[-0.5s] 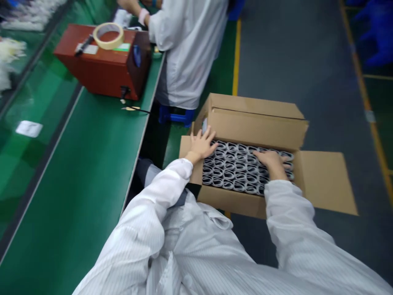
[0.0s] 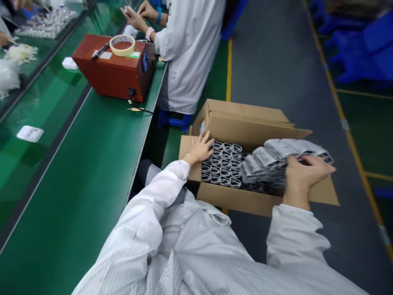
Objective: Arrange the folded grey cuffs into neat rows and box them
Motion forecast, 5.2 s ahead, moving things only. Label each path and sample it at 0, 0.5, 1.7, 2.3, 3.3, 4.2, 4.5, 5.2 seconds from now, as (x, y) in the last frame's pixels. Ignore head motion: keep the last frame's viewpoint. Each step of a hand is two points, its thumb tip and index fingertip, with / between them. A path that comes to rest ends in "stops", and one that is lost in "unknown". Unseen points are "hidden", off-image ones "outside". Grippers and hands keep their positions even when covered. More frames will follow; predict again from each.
open cardboard box: (244, 170) (237, 177) stops
bundle of folded grey cuffs: (282, 161) (229, 194) (66, 195) (64, 194) (64, 200) (52, 207) (43, 234) (11, 288)
bundle of folded grey cuffs: (222, 164) (222, 164) (222, 164) (224, 163) hidden hidden (180, 117) (129, 140)
left hand: (213, 151)/(214, 140) (142, 137)/(145, 132) (79, 230)/(65, 219) (80, 232)/(57, 226) (87, 231)/(76, 216) (89, 178)/(82, 161) (87, 200)/(84, 184) (90, 211)/(87, 193)
right hand: (290, 155)/(289, 156) (248, 138)/(246, 144) (210, 172)/(212, 171) (219, 153)/(224, 147) unknown

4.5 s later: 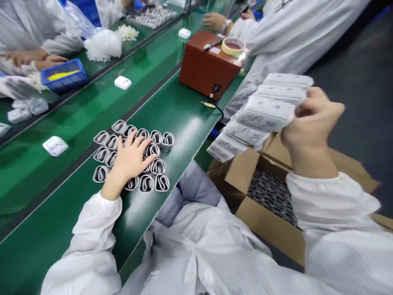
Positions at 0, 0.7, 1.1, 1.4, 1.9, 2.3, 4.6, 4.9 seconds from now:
bundle of folded grey cuffs: (135, 157) (138, 169) (140, 173) (139, 175) (133, 174) (131, 172) (134, 163) (135, 164)
bundle of folded grey cuffs: (264, 115) (191, 122) (198, 117) stops
left hand: (154, 153)/(151, 140) (153, 163)/(151, 148) (155, 161)/(152, 145) (155, 157)/(151, 147) (114, 164)/(120, 160) (109, 187)/(110, 179) unknown
right hand: (266, 104)/(263, 102) (164, 105)/(165, 102) (115, 155)/(110, 138) (111, 156)/(104, 145) (109, 152)/(106, 145) (111, 151)/(108, 147) (128, 174)/(116, 163) (129, 171)/(118, 163)

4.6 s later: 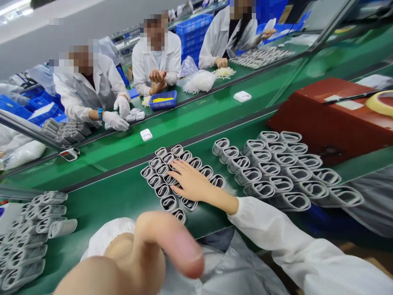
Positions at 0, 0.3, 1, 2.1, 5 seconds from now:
bundle of folded grey cuffs: (179, 180) (180, 183) (185, 178) (183, 176) (189, 199)
right hand: (171, 186)/(166, 172) (172, 185)/(167, 173) (176, 194)/(170, 185) (170, 186)/(165, 179) unknown

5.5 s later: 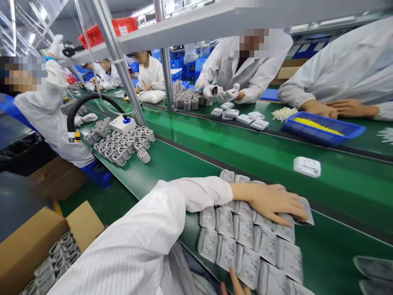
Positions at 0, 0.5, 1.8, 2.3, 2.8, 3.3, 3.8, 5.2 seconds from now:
bundle of folded grey cuffs: (255, 234) (246, 220) stops
left hand: (291, 224)/(299, 227) (212, 144)/(217, 148) (230, 166)/(226, 167) (229, 169)/(230, 157) (227, 166)/(231, 156) (227, 171)/(230, 156) stops

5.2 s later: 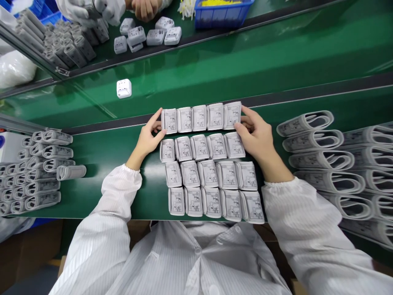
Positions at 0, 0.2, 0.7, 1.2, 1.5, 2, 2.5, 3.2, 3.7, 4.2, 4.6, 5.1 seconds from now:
left hand: (166, 130)/(162, 108) (165, 129)/(162, 108) (166, 129)/(162, 108) (163, 125)/(160, 106) (161, 123)/(158, 106) (162, 125)/(158, 106) (166, 127)/(159, 107) (166, 128)/(160, 107) stops

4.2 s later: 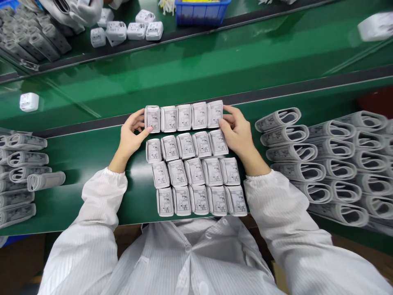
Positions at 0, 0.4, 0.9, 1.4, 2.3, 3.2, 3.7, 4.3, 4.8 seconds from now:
right hand: (217, 121)/(217, 107) (218, 121)/(217, 106) (218, 120)/(217, 106) (218, 120)/(217, 106) (218, 122)/(218, 105) (217, 122)/(217, 104) (217, 120)/(217, 105) (221, 118)/(221, 101) (225, 116)/(223, 99)

